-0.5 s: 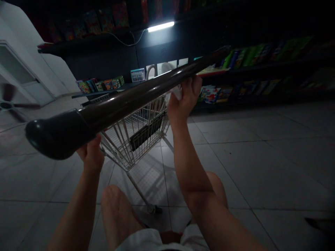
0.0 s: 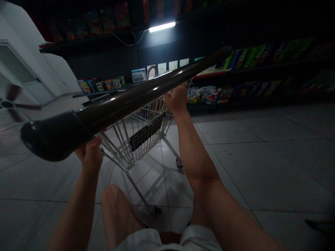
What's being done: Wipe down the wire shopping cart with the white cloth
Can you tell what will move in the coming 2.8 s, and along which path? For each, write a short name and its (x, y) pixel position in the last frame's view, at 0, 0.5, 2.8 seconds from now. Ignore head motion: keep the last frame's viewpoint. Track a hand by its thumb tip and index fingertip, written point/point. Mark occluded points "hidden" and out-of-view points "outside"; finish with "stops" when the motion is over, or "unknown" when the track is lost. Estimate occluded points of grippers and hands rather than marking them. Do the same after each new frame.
wire shopping cart: (139, 125) (132, 129) (122, 128)
white cloth: hidden (155, 100) (139, 134)
left hand: (100, 137)/(92, 140) (100, 128)/(93, 130) (110, 108)/(107, 103)
right hand: (161, 89)/(158, 85) (155, 100)/(150, 92) (138, 134)/(137, 133)

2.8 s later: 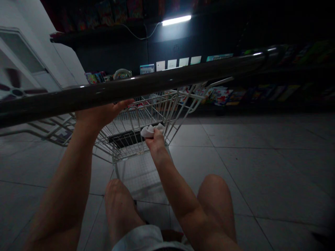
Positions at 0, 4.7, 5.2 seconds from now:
white cloth: (151, 130) (139, 135) (135, 142)
left hand: (132, 100)/(125, 96) (124, 121)/(121, 111) unknown
right hand: (150, 131)/(149, 129) (139, 141)/(135, 132) (134, 149)/(129, 142)

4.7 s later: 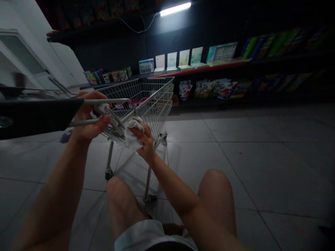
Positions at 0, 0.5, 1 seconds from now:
white cloth: (133, 133) (131, 140) (144, 150)
right hand: (133, 139)/(128, 130) (130, 146)/(124, 140) (146, 154)/(142, 148)

